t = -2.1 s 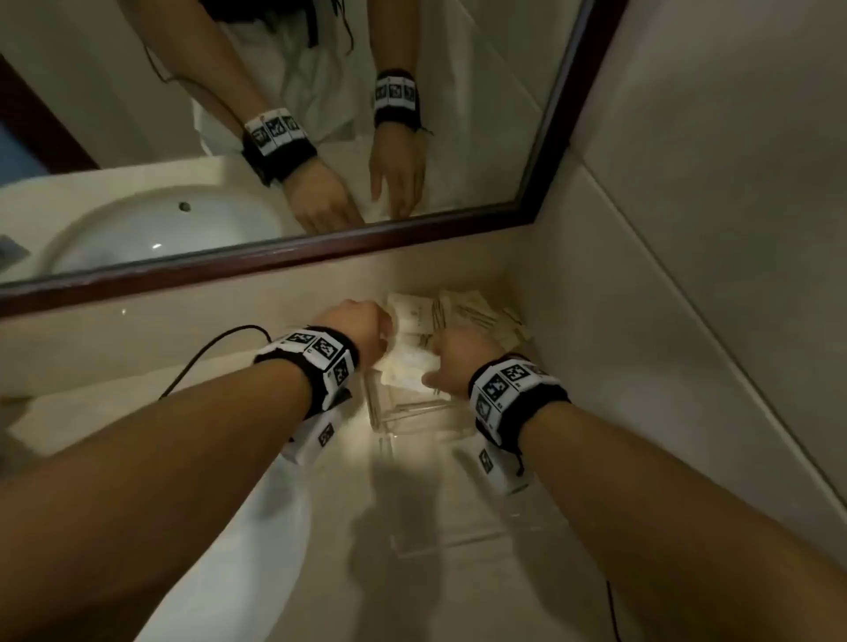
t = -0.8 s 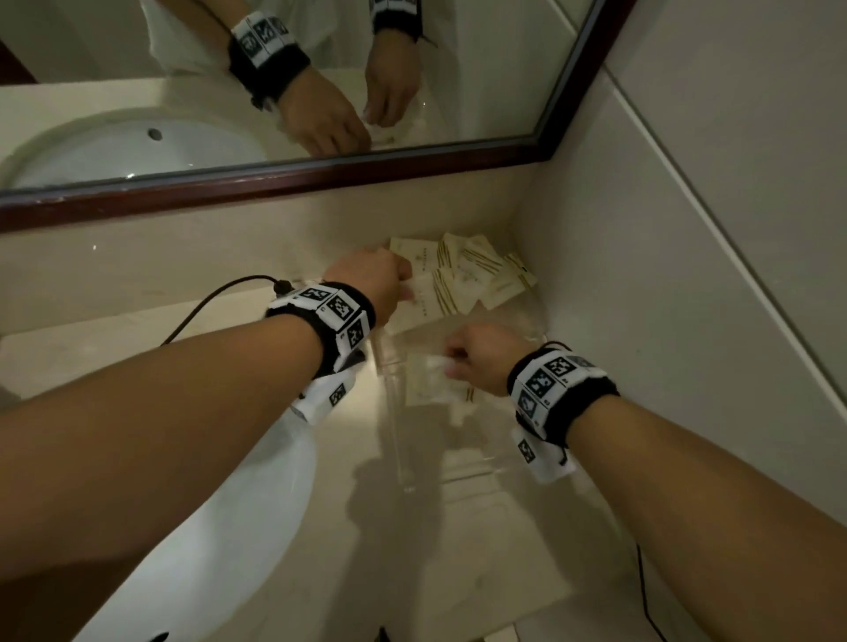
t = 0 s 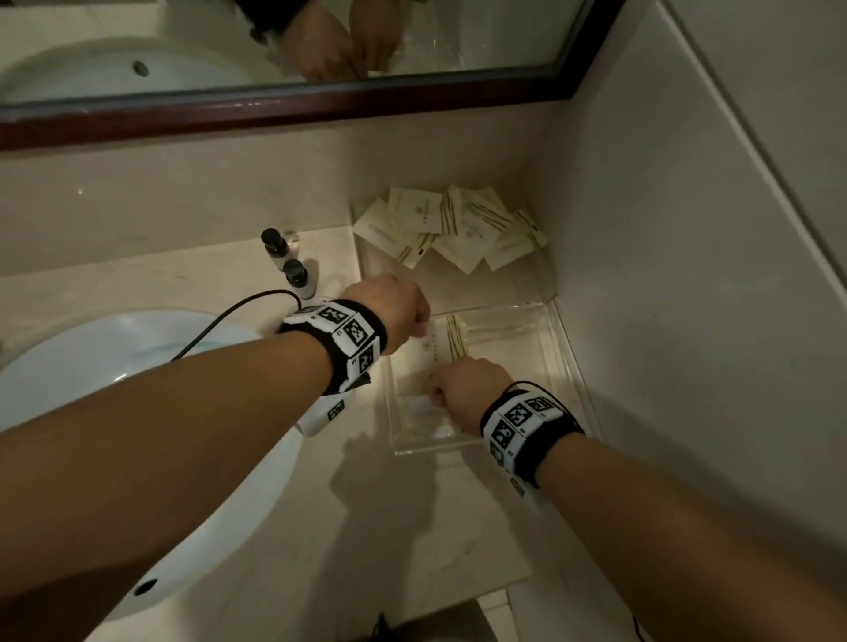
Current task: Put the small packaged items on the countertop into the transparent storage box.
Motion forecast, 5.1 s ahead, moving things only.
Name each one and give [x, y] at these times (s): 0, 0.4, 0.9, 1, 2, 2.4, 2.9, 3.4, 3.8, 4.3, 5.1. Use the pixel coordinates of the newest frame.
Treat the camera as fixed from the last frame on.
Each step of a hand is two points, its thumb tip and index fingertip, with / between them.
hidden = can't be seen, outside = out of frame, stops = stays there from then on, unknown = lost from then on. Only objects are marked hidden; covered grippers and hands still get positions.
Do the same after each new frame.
small cream sachet: [431, 344] [428, 361] stops
small cream sachet: [421, 210] [421, 210] [421, 210] [421, 210] [402, 211] [417, 195] [467, 204] [482, 250] [485, 334] [503, 386] [491, 404]
small cream sachet: [389, 233] [389, 233] [389, 233] [389, 233] [389, 237] [408, 234] [419, 236] [416, 230] [434, 236] [503, 305] [517, 355]
left hand: [421, 326]/[421, 326] [423, 350]/[415, 334] [417, 295]/[401, 285] [403, 270]/[398, 259] [370, 247]/[369, 227] [389, 248]/[397, 216] [388, 248]/[398, 223] [388, 233]/[386, 237] [403, 248]/[395, 251] [470, 315]/[465, 319] [494, 349]/[489, 356]
right hand: [440, 392]/[440, 397] [435, 385]/[434, 380] [429, 360]/[440, 357] [436, 329]/[448, 327] [426, 225]/[426, 211] [438, 200]/[436, 192] [488, 223]/[482, 212] [511, 267]/[508, 262] [509, 351]/[506, 347] [527, 414]/[520, 412] [512, 423]/[509, 427]

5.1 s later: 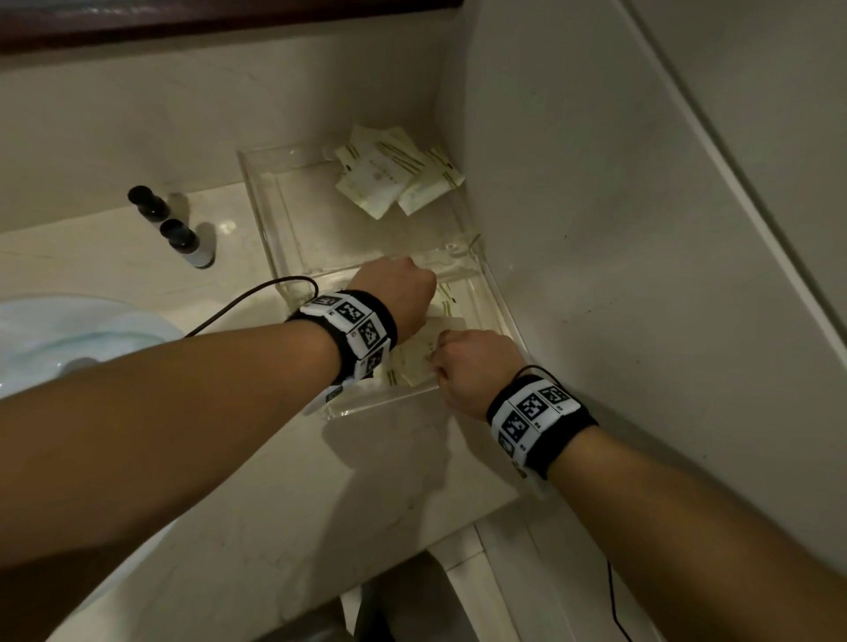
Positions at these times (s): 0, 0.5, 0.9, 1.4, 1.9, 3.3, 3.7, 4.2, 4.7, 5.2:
small cream sachet: [441, 299] [436, 308] [404, 311] stops
small cream sachet: [379, 179] [379, 179] [379, 179] [385, 170] [338, 133] [401, 184] [454, 251] [460, 294] [460, 297] [431, 295]
small cream sachet: [380, 139] [380, 139] [380, 139] [380, 139] [391, 157] [440, 262] [452, 336] [450, 350] [449, 346] [449, 336]
left hand: [415, 295]/[408, 302] [425, 311]/[411, 310] [405, 214]/[394, 208] [376, 197]/[354, 161] [329, 154]/[327, 150] [398, 184]/[389, 192] [437, 256]/[435, 265] [438, 280]/[437, 289] [419, 299]/[439, 304] [422, 213]/[425, 200]
right hand: [442, 370]/[440, 374] [432, 362]/[432, 363] [424, 289]/[426, 292] [421, 211]/[424, 218] [410, 189]/[404, 161] [437, 300]/[435, 291] [461, 345]/[453, 341] [454, 360]/[453, 358] [451, 350]/[456, 357] [440, 274]/[443, 276]

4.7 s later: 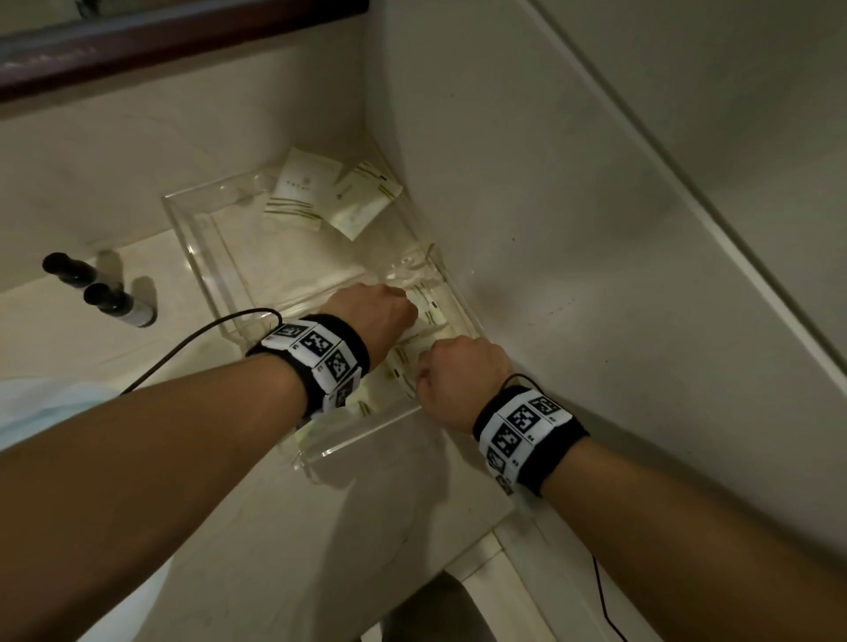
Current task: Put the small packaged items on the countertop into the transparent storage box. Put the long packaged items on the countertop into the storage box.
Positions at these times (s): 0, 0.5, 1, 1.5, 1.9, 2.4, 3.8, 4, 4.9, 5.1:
small cream sachet: [422, 312] [391, 315] [391, 315] [391, 315] [391, 315] [391, 315] [391, 315] [391, 315] hidden hidden
small cream sachet: [303, 188] [303, 188] [307, 175] [309, 176] [295, 180] [314, 271] [302, 353] [302, 353] hidden hidden
small cream sachet: [360, 200] [360, 200] [360, 200] [341, 193] [344, 197] [360, 182] [300, 416] [294, 420] hidden hidden
left hand: [379, 322]/[402, 322] [365, 234]/[367, 219] [306, 188]/[281, 176] [302, 193]/[279, 172] [281, 181]/[271, 155] [308, 283]/[299, 263] [268, 345]/[262, 336] [244, 351]/[238, 345] outside outside
right hand: [420, 371]/[428, 376] [394, 295]/[399, 295] [367, 221]/[372, 215] [343, 228]/[356, 191] [364, 211]/[360, 199] [380, 197]/[389, 201] [306, 423]/[303, 396] [304, 424]/[307, 400] outside outside

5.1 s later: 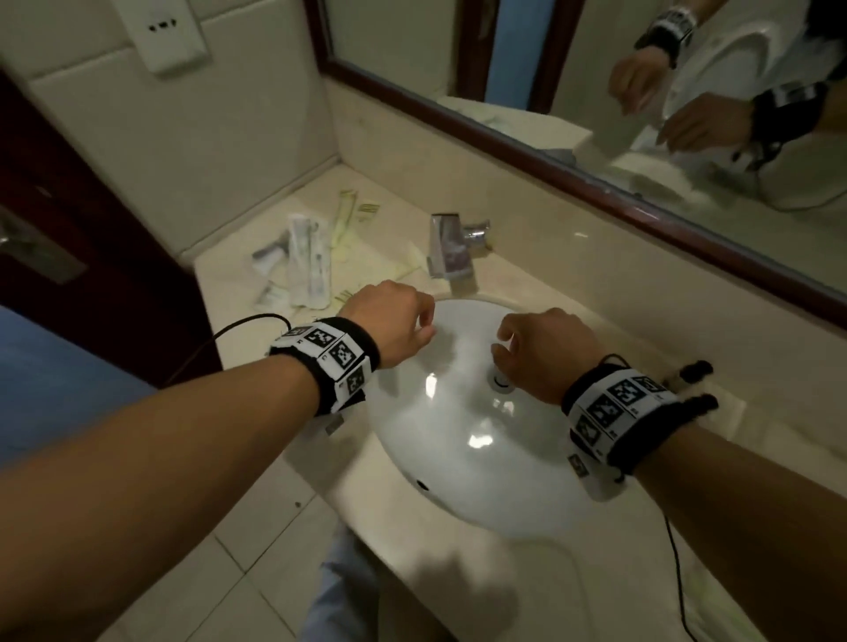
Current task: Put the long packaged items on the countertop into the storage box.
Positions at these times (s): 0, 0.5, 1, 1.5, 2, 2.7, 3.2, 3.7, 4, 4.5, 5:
long cream packet: [357, 228] [357, 228] [357, 228] [361, 214] [363, 214] [366, 211] [360, 211] [381, 214] [467, 242] [772, 448] outside
long cream packet: [367, 285] [367, 285] [367, 285] [362, 282] [360, 283] [358, 288] [367, 282] [414, 287] [517, 331] outside outside
left hand: [434, 326]/[424, 324] [332, 254]/[325, 260] [340, 233]/[339, 241] [362, 230]/[355, 228] [357, 229]/[352, 229] [360, 227]/[354, 228] [358, 232]/[347, 224] [379, 235]/[357, 230] [471, 263]/[450, 252] [767, 449]/[752, 455] outside
right hand: [490, 344]/[496, 338] [383, 283]/[382, 280] [363, 273]/[365, 276] [354, 271]/[360, 275] [357, 272]/[361, 278] [366, 278]/[368, 286] [373, 280]/[374, 283] [418, 300]/[418, 301] [517, 349]/[518, 346] outside outside

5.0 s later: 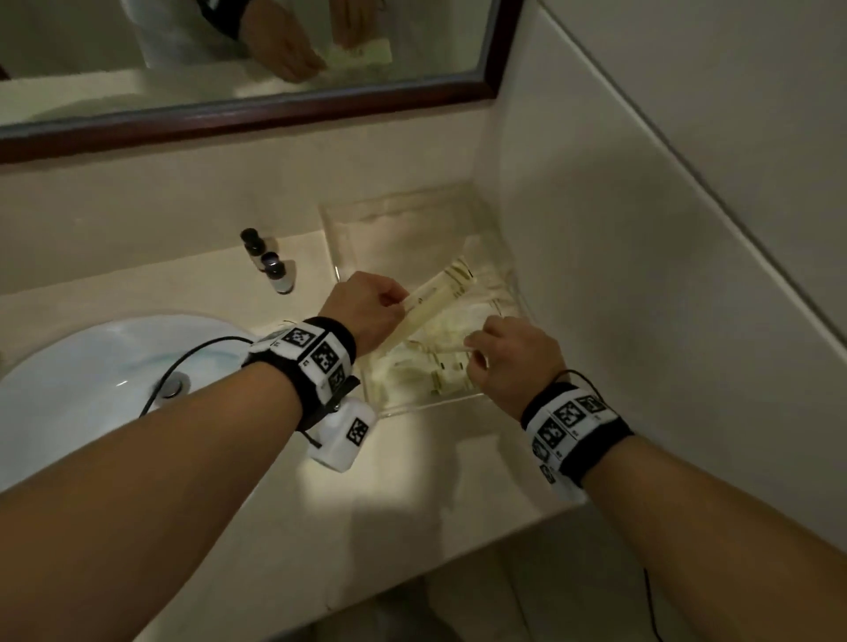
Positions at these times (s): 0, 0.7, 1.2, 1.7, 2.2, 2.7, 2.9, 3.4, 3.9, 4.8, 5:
long cream packet: [421, 306] [444, 324] [457, 343] stops
long cream packet: [457, 353] [433, 378] [436, 377] [417, 376] stops
left hand: [400, 302]/[412, 303] [420, 316]/[426, 313] [430, 335]/[439, 335] [406, 342]/[406, 335] [103, 356]/[91, 357] outside outside outside outside outside outside
right hand: [473, 366]/[475, 358] [458, 400]/[452, 404] [446, 403]/[447, 403] [418, 397]/[430, 404] [117, 394]/[151, 399] outside outside outside outside outside outside

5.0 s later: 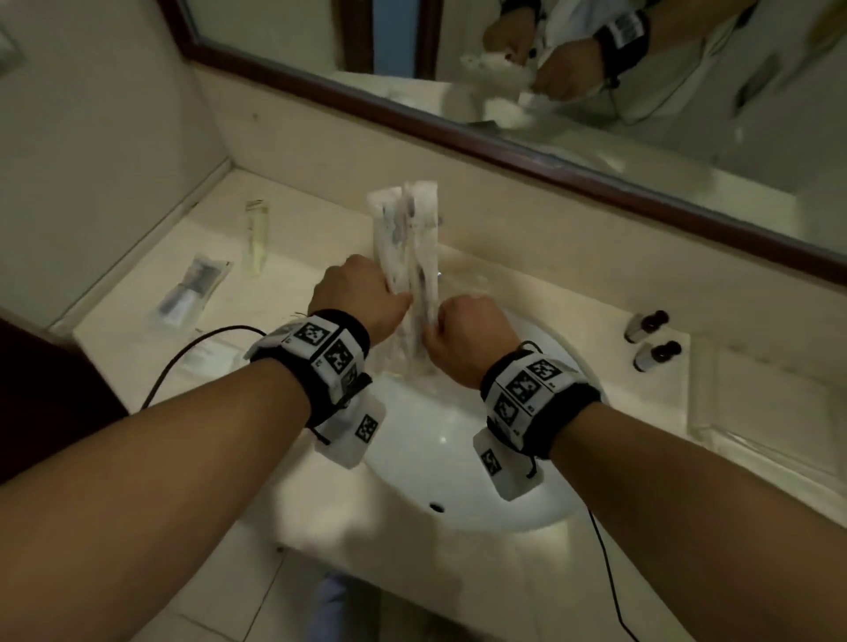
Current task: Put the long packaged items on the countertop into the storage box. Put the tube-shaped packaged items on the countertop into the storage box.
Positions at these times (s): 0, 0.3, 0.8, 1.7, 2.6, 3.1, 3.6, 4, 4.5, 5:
white wrapped toothbrush: [392, 265] [566, 302] [828, 441] [829, 498] [821, 491] [821, 491] [821, 491] [821, 491] hidden hidden
white wrapped toothbrush: [425, 270] [581, 310] [842, 483] outside [838, 519] [829, 508] [829, 508] [829, 508] hidden hidden
left hand: [413, 295]/[392, 305] [572, 334]/[544, 347] [785, 462]/[757, 461] [775, 467]/[763, 466] [778, 448]/[764, 454] [766, 438]/[752, 443] [722, 417]/[709, 418] [647, 383]/[635, 386] [413, 320]/[408, 326] [199, 316]/[200, 321]
right hand: [423, 322]/[449, 340] [577, 362]/[597, 385] [807, 512]/[810, 547] [831, 585]/[829, 608] [772, 509]/[757, 512] [749, 492]/[741, 502] [746, 483]/[744, 484] [707, 421]/[703, 443] [493, 319]/[498, 342] [285, 293]/[297, 309]

